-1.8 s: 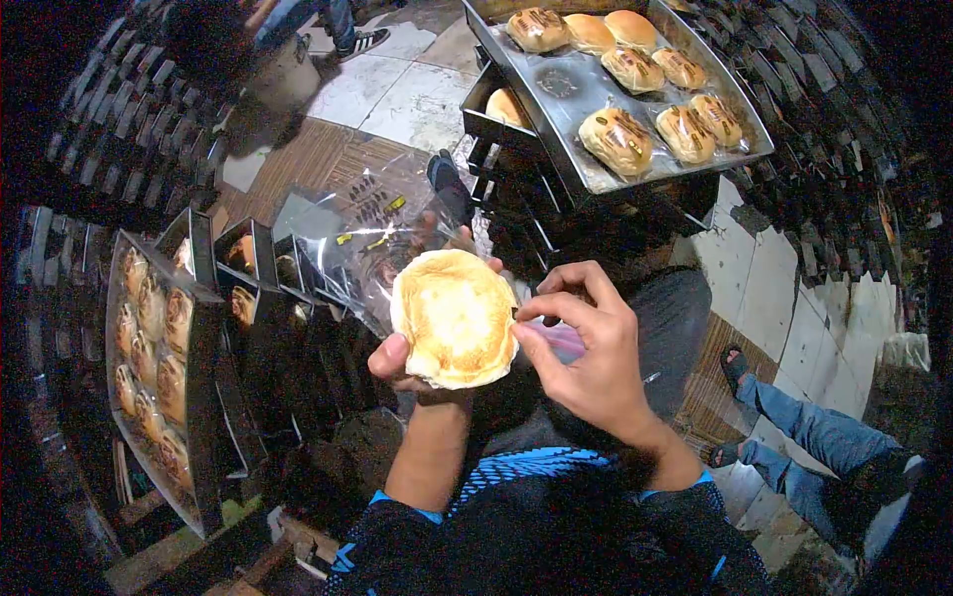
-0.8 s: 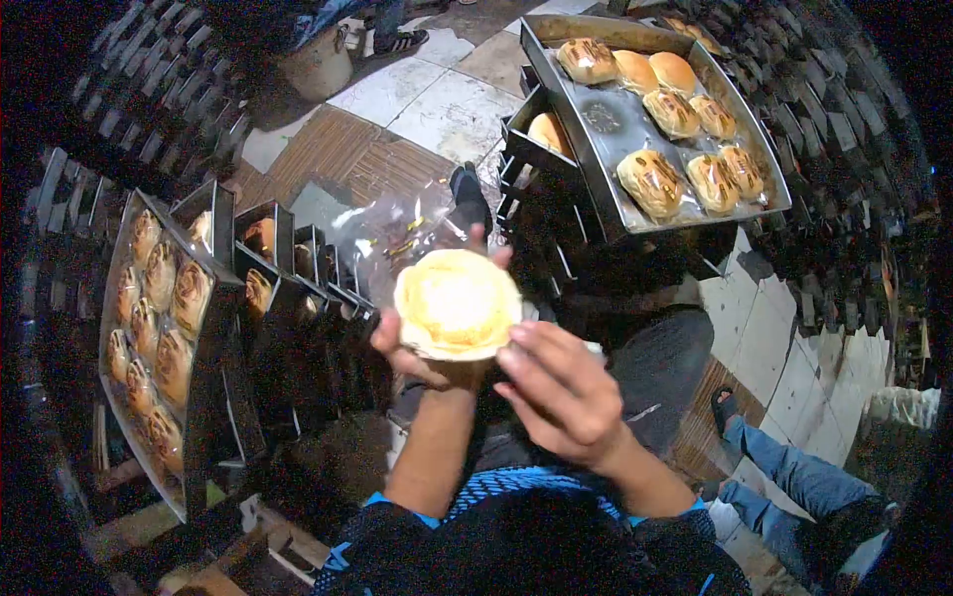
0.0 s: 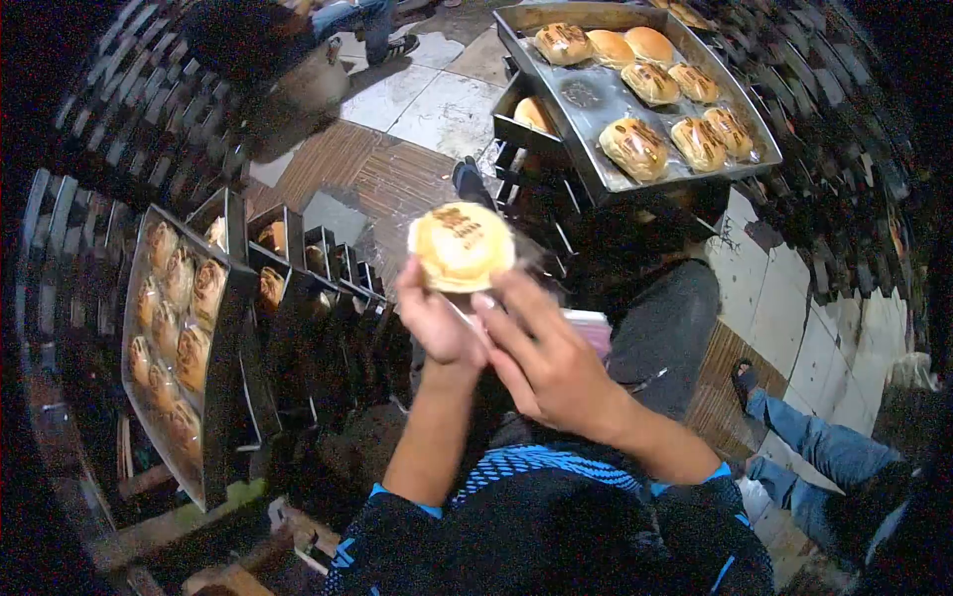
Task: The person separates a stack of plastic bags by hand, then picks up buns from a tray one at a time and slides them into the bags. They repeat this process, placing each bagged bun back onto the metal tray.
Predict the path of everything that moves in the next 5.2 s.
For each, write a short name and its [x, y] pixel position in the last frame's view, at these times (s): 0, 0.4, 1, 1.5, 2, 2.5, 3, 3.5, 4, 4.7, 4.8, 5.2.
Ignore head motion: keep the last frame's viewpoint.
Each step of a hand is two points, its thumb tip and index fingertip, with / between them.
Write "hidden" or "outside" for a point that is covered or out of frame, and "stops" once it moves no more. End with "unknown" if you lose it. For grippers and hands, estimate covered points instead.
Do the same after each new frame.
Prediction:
round golden bun: [462, 247] [476, 249] [504, 309] [458, 287] [472, 339] [487, 278] [598, 82] stops
clear printed plastic bag: [465, 253] [481, 262] [503, 301] [458, 289] [475, 339] [489, 278] [598, 82] stops
round golden bun: [648, 43] [648, 43] [648, 43] [648, 43] [648, 43] [648, 43] [648, 43] [648, 43] [648, 43] [671, 49] [663, 56] [650, 33]
clear printed plastic bag: hidden hidden hidden hidden hidden hidden hidden hidden [545, 187] [503, 230] [509, 226] [520, 245]
left hand: [407, 260]/[447, 219] [409, 257]/[463, 218] [447, 285]/[440, 277] [418, 280]/[413, 273] [425, 343]/[422, 348] [387, 266]/[395, 269] [554, 318]/[555, 300] [570, 317]/[561, 299] [485, 201]/[487, 205] [462, 206]/[471, 207] [464, 207]/[474, 206] [472, 220]/[481, 223]
right hand: [502, 363]/[482, 323] [512, 393]/[516, 374] [547, 250]/[551, 238] [469, 252]/[474, 243] [509, 317]/[516, 333] [498, 247]/[503, 200] [595, 255]/[594, 245] [607, 313]/[607, 306] [638, 158]/[641, 147] [681, 18]/[682, 32] [716, 31]/[708, 40] [647, 31]/[658, 15]

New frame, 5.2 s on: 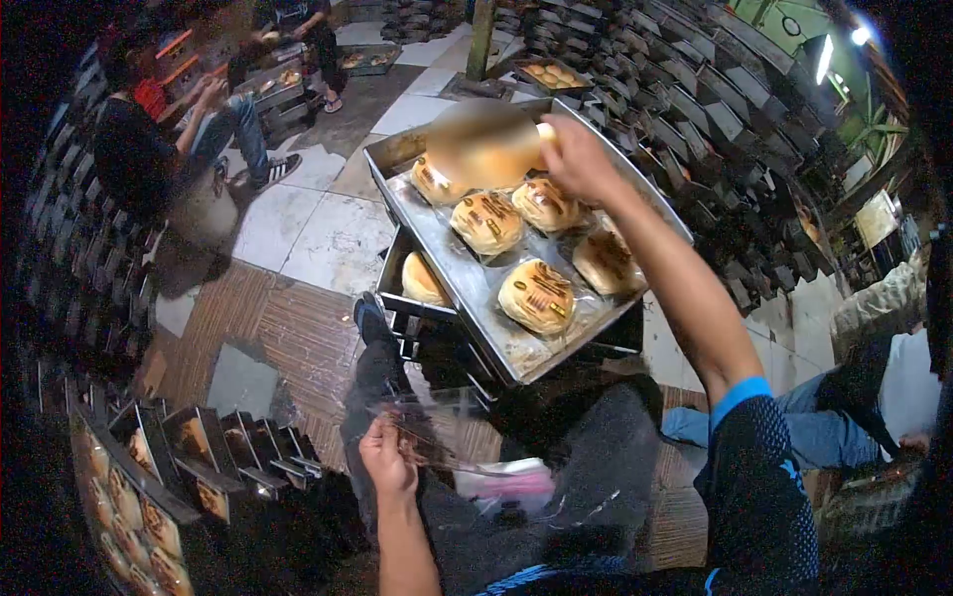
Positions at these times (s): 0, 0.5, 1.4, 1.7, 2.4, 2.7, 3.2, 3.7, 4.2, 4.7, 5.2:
round golden bun: [539, 145] [586, 135] [491, 487] [423, 516] [411, 454] [386, 460] [418, 464] [459, 497] [384, 471] [385, 458] [380, 496]
clear printed plastic bag: [439, 432] [434, 440] [391, 466] [290, 423] [408, 433] [391, 453] [419, 462] [455, 491] [386, 468] [388, 457] [380, 494]
left hand: [384, 418]/[394, 418] [374, 411]/[383, 410] [374, 493]/[363, 465] [373, 580]/[385, 500] [411, 528]/[404, 472] [356, 517]/[378, 462] [393, 486]/[410, 450] [413, 521]/[409, 486] [348, 504]/[336, 489] [329, 479]/[334, 483] [340, 506]/[345, 511]
right hand: [536, 147]/[547, 120] [601, 116]/[598, 121] [537, 542]/[516, 487] [514, 573]/[471, 578] [465, 552]/[430, 532] [478, 583]/[458, 570] outside/[476, 589] [475, 495]/[476, 489] [421, 477]/[418, 469] [408, 427]/[421, 442] [404, 522]/[386, 488]

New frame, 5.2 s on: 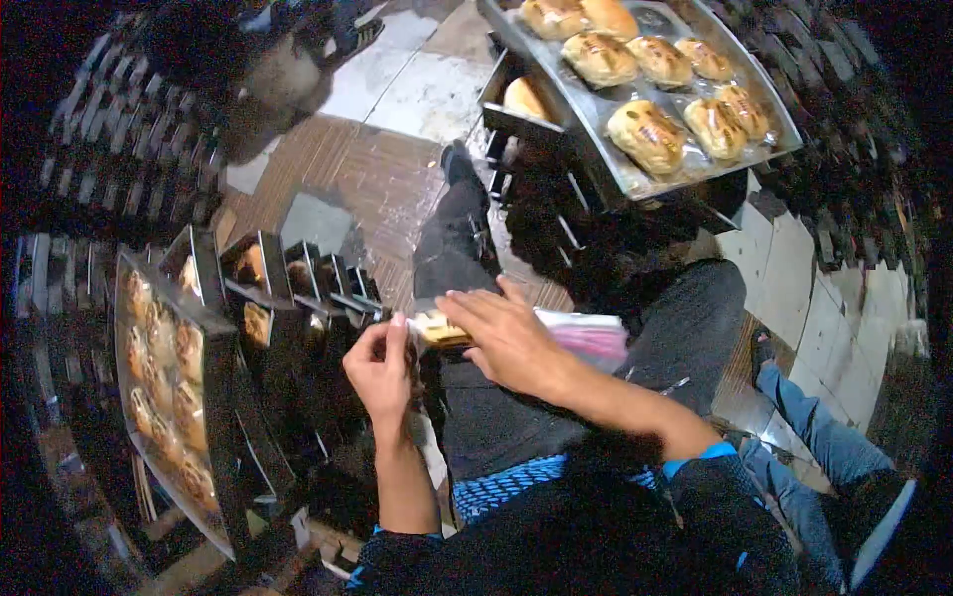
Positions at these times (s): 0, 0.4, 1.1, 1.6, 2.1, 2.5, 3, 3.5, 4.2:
round golden bun: [442, 326] [648, 72] hidden hidden [665, 10] stops
clear printed plastic bag: [442, 326] [648, 72] hidden hidden [665, 10] stops
round golden bun: [609, 16] [609, 16] [609, 16] [609, 16] [609, 16] [616, 11] [617, 205] [555, 259] [459, 271]
clear printed plastic bag: hidden hidden hidden hidden [532, 198] [510, 256] [519, 216] [587, 263] [474, 290]
left hand: [397, 322]/[401, 331] [463, 301]/[455, 301] [571, 339]/[564, 332] [585, 347]/[574, 320] [472, 213]/[475, 220] [457, 229]/[454, 217] [463, 219]/[468, 217] [540, 313]/[546, 228] [403, 285]/[476, 246]
right hand: [466, 350]/[455, 304] [675, 30]/[675, 43] [594, 351]/[593, 338] [613, 338]/[614, 333] [630, 146]/[634, 145] outside [656, 205]/[644, 195] [576, 377]/[575, 314] [587, 398]/[586, 374]

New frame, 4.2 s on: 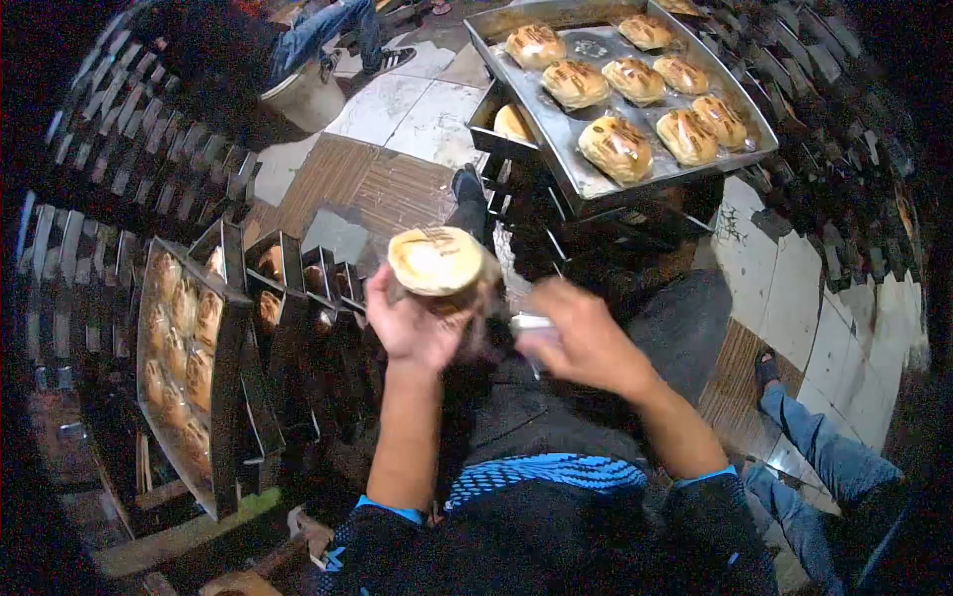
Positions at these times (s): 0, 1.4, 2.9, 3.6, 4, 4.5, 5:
round golden bun: [575, 83] [575, 83] [577, 108] [196, 314] [165, 380] hidden hidden
clear printed plastic bag: [575, 83] [575, 83] [577, 108] [196, 314] [165, 380] hidden hidden
round golden bun: [645, 31] [645, 31] [627, 32] [127, 240] [114, 320] hidden hidden
clear printed plastic bag: [645, 31] [645, 31] [627, 32] [127, 240] [114, 320] hidden hidden
round golden bun: [435, 261] [470, 353] [560, 34] [104, 345] [105, 392] hidden hidden
clear printed plastic bag: [442, 273] [463, 345] [552, 32] [96, 368] [98, 408] hidden hidden
stack of pink-edged plastic bags: [532, 328] [532, 328] [532, 328] [532, 328] [532, 328] [556, 353] [572, 348]
metal baking tray: [622, 97] [622, 97] [613, 108] [188, 335] [161, 369] [159, 344] [159, 344]
left hand: [384, 265]/[446, 238] [417, 371]/[414, 372] [436, 290]/[431, 293] [457, 313]/[449, 310] [465, 303]/[453, 304] [556, 286]/[564, 307] [555, 338]/[552, 318]
right hand: [532, 367]/[530, 343] [502, 342]/[509, 354] [611, 236]/[616, 227] [307, 446]/[305, 439] [182, 459]/[189, 368] [560, 340]/[576, 287] [594, 366]/[594, 331]

